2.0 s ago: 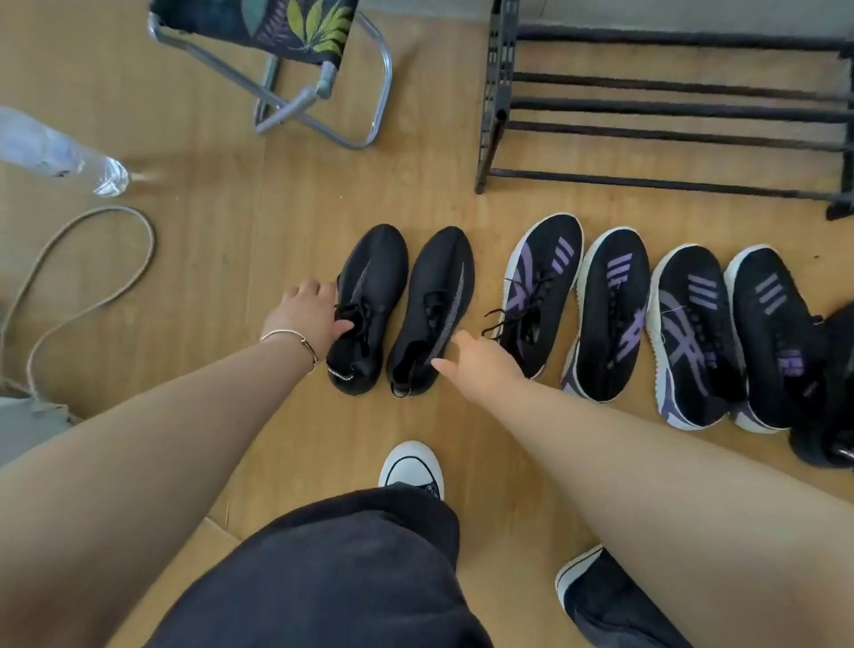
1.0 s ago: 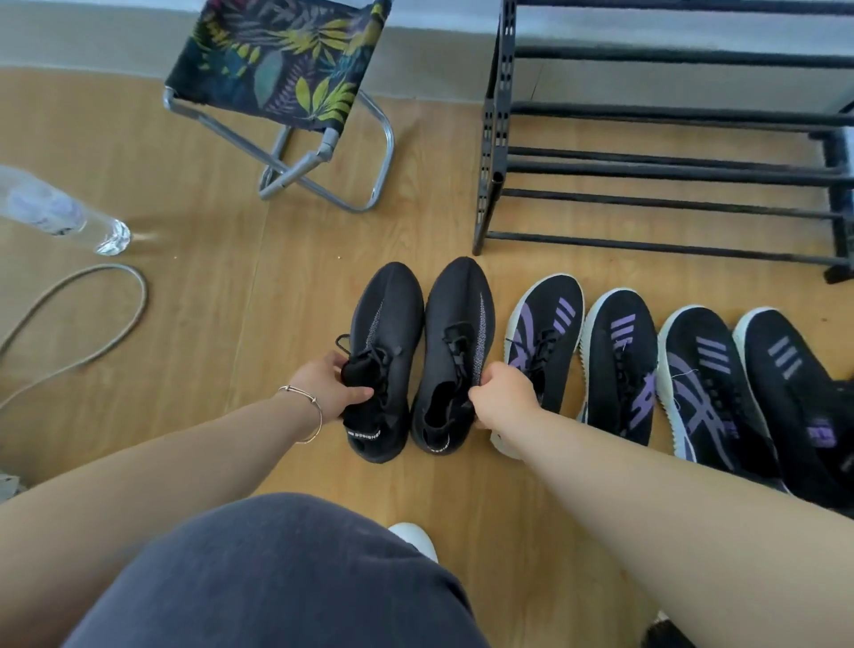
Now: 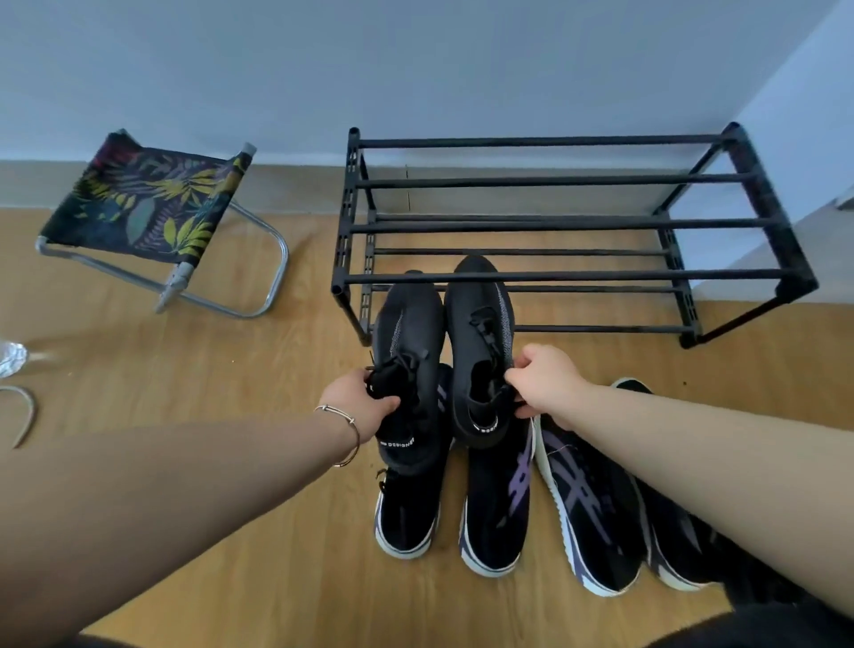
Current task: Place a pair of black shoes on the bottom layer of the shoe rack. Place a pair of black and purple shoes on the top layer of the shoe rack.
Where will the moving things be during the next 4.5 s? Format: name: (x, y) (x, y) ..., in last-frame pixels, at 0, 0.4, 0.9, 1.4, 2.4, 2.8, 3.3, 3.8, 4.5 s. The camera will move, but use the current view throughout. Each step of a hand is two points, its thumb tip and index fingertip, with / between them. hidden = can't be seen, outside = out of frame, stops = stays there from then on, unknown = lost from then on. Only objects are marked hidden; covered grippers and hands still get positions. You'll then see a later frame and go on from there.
black knit shoe: (408, 367) (435, 295) (418, 268) (416, 270) (416, 309) stops
black knit shoe: (480, 350) (497, 281) (476, 274) (472, 274) (482, 302) stops
black and purple sneaker: (411, 492) (411, 492) (411, 492) (411, 492) (411, 492) (411, 492) (421, 455) (434, 472) (430, 367)
black and purple sneaker: (496, 488) (496, 488) (496, 488) (496, 488) (496, 488) (496, 488) (497, 472) (503, 483) (539, 381)
left hand: (395, 394)/(374, 376) (422, 317)/(407, 314) (404, 282)/(395, 290) (403, 293)/(394, 303) (428, 343)/(402, 303) (412, 440)/(386, 405) (395, 500)/(388, 475) (406, 523)/(406, 496) (396, 444)/(390, 409)
right hand: (514, 374)/(512, 373) (521, 306)/(522, 308) (501, 291)/(499, 294) (497, 291)/(498, 298) (507, 353)/(524, 331) (520, 455)/(537, 447) (515, 499)/(521, 508) (527, 513)/(532, 527) (576, 427)/(580, 443)

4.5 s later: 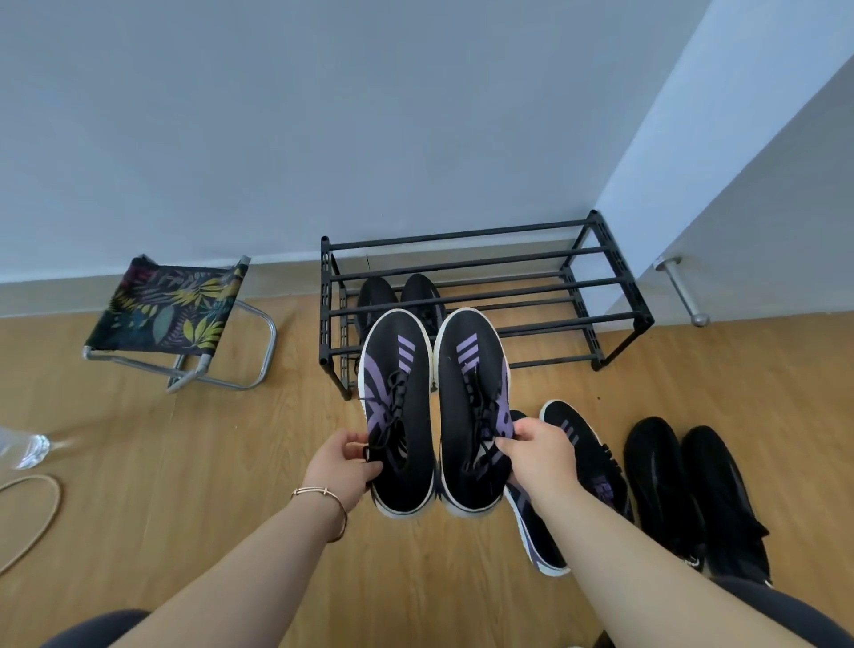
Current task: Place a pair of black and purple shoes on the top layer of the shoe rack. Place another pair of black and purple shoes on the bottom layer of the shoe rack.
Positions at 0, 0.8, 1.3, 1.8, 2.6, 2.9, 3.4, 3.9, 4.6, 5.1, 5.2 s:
black and purple sneaker: (398, 410) (367, 284) stops
black and purple sneaker: (472, 410) (429, 278) stops
black and purple sneaker: (536, 528) (536, 528) (536, 528) (536, 528) (536, 528) (536, 528) (587, 478) (565, 462) (529, 363) (506, 331) (506, 334)
black and purple sneaker: (590, 457) (590, 457) (590, 457) (590, 457) (590, 457) (590, 457) (581, 473) (575, 465) (555, 353) (536, 327) (537, 331)
left hand: (378, 468)/(372, 444) (351, 316)/(349, 302) (354, 306)/(344, 296) (376, 267)/(353, 253) (525, 422)/(492, 408) (532, 497)/(494, 491) (536, 514)/(503, 491) (508, 489)/(494, 461) (492, 379)/(478, 356) (477, 347)/(476, 336) (478, 346)/(475, 332)
right hand: (498, 439)/(501, 449) (449, 286)/(448, 295) (442, 284)/(449, 301) (441, 277)/(460, 256) (595, 422)/(607, 408) (606, 477)/(623, 478) (613, 496)/(606, 488) (595, 497)/(599, 486) (575, 379)/(575, 373) (553, 345)/(552, 339) (555, 346)/(553, 341)

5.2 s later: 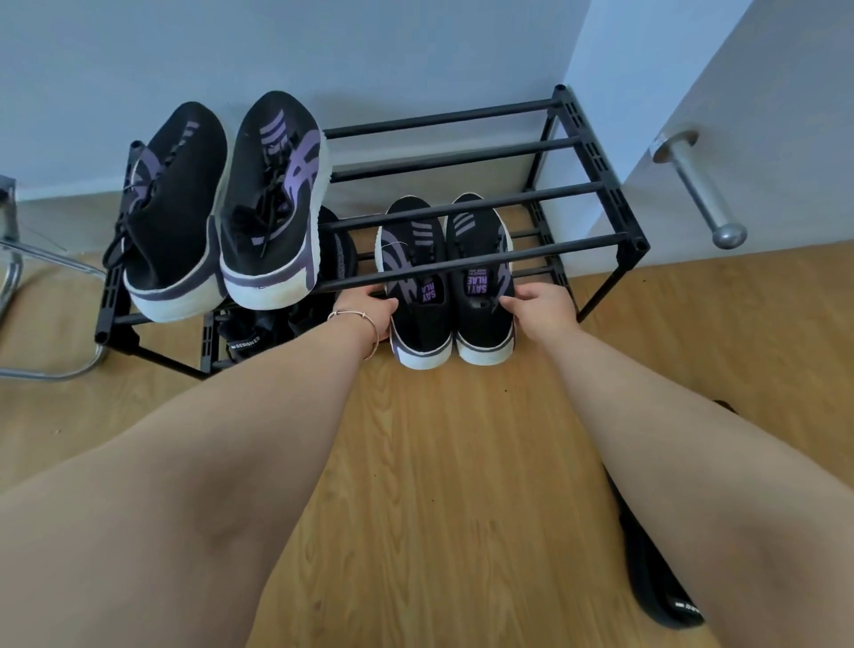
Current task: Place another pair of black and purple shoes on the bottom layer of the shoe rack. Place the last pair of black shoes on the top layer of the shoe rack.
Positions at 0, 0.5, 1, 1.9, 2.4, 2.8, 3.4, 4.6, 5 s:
black and purple sneaker: (415, 281) (415, 279) (416, 270) (402, 256) stops
black knit shoe: (657, 564) (657, 564) (657, 564) (657, 564) (657, 564) outside (823, 585) hidden outside
black knit shoe: (809, 571) (809, 571) (809, 571) (809, 571) (809, 571) outside outside hidden outside
left hand: (395, 303)/(393, 284) (396, 316)/(399, 294) (403, 314)/(405, 296) (606, 435)/(574, 379) (652, 502)/(601, 462) (655, 520)/(609, 473) (612, 531)/(589, 455) (380, 335)/(361, 243) (355, 221)/(350, 140)
right hand: (504, 298)/(503, 291) (510, 299)/(505, 286) (506, 294)/(505, 271) (706, 461)/(734, 428) (810, 542)/(819, 542) (768, 542)/(772, 549) (730, 577)/(743, 566) (577, 365)/(607, 327) (532, 198)/(561, 171)

